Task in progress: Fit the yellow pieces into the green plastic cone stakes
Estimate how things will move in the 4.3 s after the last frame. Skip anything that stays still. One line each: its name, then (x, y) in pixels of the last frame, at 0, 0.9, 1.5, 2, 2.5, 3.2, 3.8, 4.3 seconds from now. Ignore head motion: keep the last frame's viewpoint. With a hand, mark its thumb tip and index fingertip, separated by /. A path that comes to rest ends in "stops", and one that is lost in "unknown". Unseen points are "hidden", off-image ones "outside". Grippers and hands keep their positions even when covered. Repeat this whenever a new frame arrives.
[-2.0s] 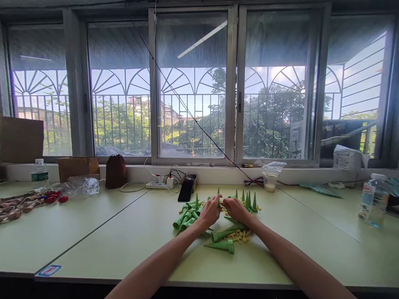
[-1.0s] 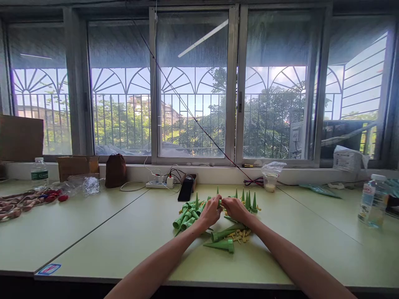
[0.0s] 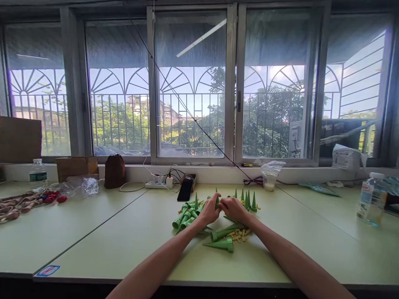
left hand: (219, 208)/(222, 198) (221, 212)/(220, 205) (219, 214)/(221, 208) (220, 213)/(222, 203) (222, 211)/(223, 204) (222, 209)/(222, 205) (219, 210)/(221, 210) (219, 209)/(221, 210)
right hand: (221, 204)/(224, 209) (223, 200)/(226, 205) (225, 212)/(226, 212) (226, 209)/(226, 209) (225, 203)/(225, 204) (224, 201)/(224, 203) (223, 203)/(223, 205) (223, 204)/(222, 206)

